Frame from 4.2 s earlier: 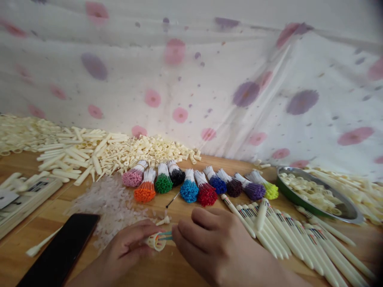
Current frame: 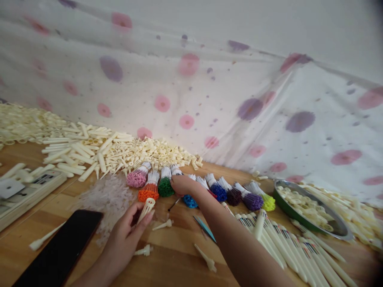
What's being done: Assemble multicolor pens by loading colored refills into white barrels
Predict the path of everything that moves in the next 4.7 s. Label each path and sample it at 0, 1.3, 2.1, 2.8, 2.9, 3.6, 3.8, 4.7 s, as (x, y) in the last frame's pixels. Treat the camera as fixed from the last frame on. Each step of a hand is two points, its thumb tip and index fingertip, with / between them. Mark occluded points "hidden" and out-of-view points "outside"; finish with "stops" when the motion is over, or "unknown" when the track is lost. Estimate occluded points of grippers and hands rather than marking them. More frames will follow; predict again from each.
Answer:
white pen barrel: (145, 212) (150, 214) (163, 232) (167, 233) (167, 233) (165, 230) (165, 230) (167, 232)
green refill: hidden (175, 216) (197, 239) (188, 236) (189, 236) (188, 236) (188, 236) (183, 232)
left hand: (152, 212)/(151, 210) (163, 212)/(161, 216) (164, 231)/(179, 222) (165, 232)/(181, 222) (164, 231)/(181, 222) (160, 230)/(181, 219) (159, 230)/(181, 219) (158, 233)/(183, 221)

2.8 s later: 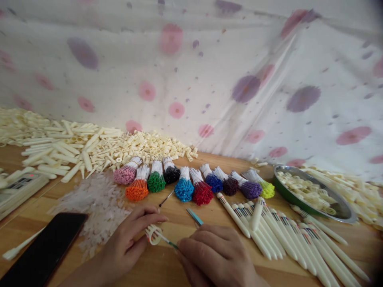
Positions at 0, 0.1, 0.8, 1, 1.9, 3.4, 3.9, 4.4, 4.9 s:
white pen barrel: (151, 234) (151, 233) (149, 230) (149, 230) (151, 232) (143, 220) (142, 222) (143, 222) (148, 228)
teal tweezers: (197, 219) (197, 219) (197, 219) (197, 219) (197, 219) (178, 232) (167, 241) (168, 240) (173, 239)
green refill: (166, 240) (167, 240) (165, 240) (166, 240) (164, 234) (158, 225) (158, 228) (159, 230) (163, 229)
left hand: (149, 232)/(166, 221) (148, 232)/(166, 221) (144, 230)/(166, 217) (143, 230)/(166, 217) (143, 233)/(168, 219) (135, 218)/(158, 203) (134, 219)/(156, 206) (135, 219)/(157, 206) (141, 225)/(161, 206)
right hand: (183, 244)/(175, 254) (185, 244)/(179, 253) (183, 246)/(179, 255) (181, 246)/(179, 251) (174, 237)/(169, 240) (179, 235)/(176, 240) (169, 244)/(167, 253) (171, 241)/(174, 251) (174, 243)/(177, 257)

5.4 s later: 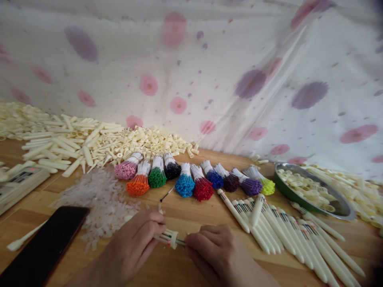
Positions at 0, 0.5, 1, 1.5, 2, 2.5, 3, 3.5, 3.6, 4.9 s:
white pen barrel: (157, 233) (158, 234) (159, 235) (161, 236) (162, 239) (158, 233) (159, 234) (159, 235) (159, 235) (160, 239)
left hand: (149, 233)/(164, 233) (151, 233)/(165, 233) (160, 234)/(160, 234) (167, 235)/(162, 236) (162, 238)/(165, 239) (150, 233)/(162, 235) (162, 234)/(162, 235) (160, 235)/(162, 236) (161, 235)/(162, 238) (162, 237)/(166, 241)
right hand: (189, 242)/(191, 259) (192, 249)/(185, 249) (192, 247)/(187, 251) (190, 249)/(189, 258) (191, 251)/(187, 263) (192, 252)/(187, 253) (192, 245)/(190, 255) (191, 247)/(190, 256) (192, 246)/(189, 255) (191, 250)/(188, 257)

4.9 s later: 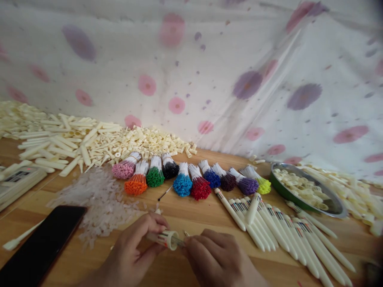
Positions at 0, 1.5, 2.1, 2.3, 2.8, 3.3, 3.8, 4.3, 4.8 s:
white pen barrel: (157, 238) (160, 230) (159, 229) (155, 225) (143, 207) (142, 207) (144, 209) (146, 209) (152, 196)
teal tweezers: (183, 244) (203, 217) stops
bundle of light blue refills: (183, 182) (183, 182) (183, 182) (183, 182) (183, 182) (183, 182) (183, 182) (183, 182) (188, 195)
left hand: (159, 235)/(162, 239) (157, 229)/(164, 232) (151, 229)/(164, 229) (149, 224)/(160, 226) (149, 207)/(144, 206) (148, 208)/(144, 206) (150, 210)/(146, 209) (151, 210)/(147, 209) (158, 196)/(156, 196)
right hand: (188, 247)/(184, 255) (181, 232)/(173, 241) (178, 246)/(169, 243) (178, 243)/(169, 233) (189, 180)/(191, 182) (173, 168)/(176, 165) (175, 171)/(176, 169) (177, 169)/(179, 167) (174, 175)/(177, 172)

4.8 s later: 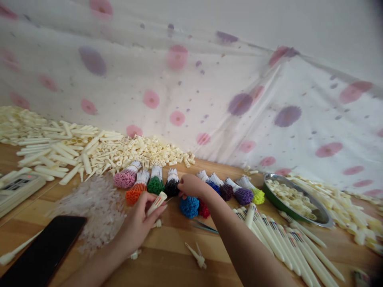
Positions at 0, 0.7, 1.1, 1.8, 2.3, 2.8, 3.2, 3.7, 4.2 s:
white pen barrel: (155, 205) (155, 212) (154, 223) (158, 226) (163, 232) stops
black refill: hidden (191, 199) (188, 221) (191, 226) (187, 233) (184, 238) (185, 238) (182, 240) (180, 238)
left hand: (161, 205)/(159, 206) (159, 214)/(159, 212) (150, 221)/(157, 221) (153, 223)/(160, 225) (157, 227)/(166, 232) (158, 232)/(168, 235) (158, 234)/(169, 234) (158, 233)/(167, 234) (155, 231)/(165, 234)
right hand: (176, 185)/(178, 182) (205, 209)/(207, 215) (209, 221)/(206, 226) (213, 227)/(211, 236) (203, 234)/(201, 244) (197, 238)/(192, 250) (193, 240)/(187, 239) (196, 241)/(188, 241) (191, 240)/(186, 244)

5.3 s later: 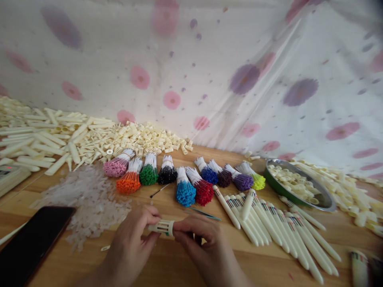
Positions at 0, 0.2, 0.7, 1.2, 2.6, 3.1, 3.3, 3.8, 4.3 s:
white pen barrel: (156, 227) (156, 228) (157, 224) (156, 224) (155, 209) (159, 214) (162, 211) (161, 203) (171, 211)
bundle of light blue refills: (185, 189) (185, 189) (185, 189) (185, 189) (185, 189) (185, 189) (185, 189) (186, 199) (185, 190)
left hand: (148, 224)/(158, 225) (149, 223)/(158, 226) (147, 221)/(157, 225) (148, 223)/(157, 226) (155, 212)/(156, 208) (158, 219)/(159, 215) (165, 213)/(164, 212) (163, 205)/(164, 205) (170, 214)/(174, 212)
right hand: (175, 230)/(167, 239) (176, 231)/(169, 241) (175, 229)/(170, 240) (175, 228)/(171, 246) (190, 188)/(192, 192) (186, 184)/(190, 184) (183, 185)/(185, 186) (202, 212)/(197, 221) (229, 222)/(242, 244)

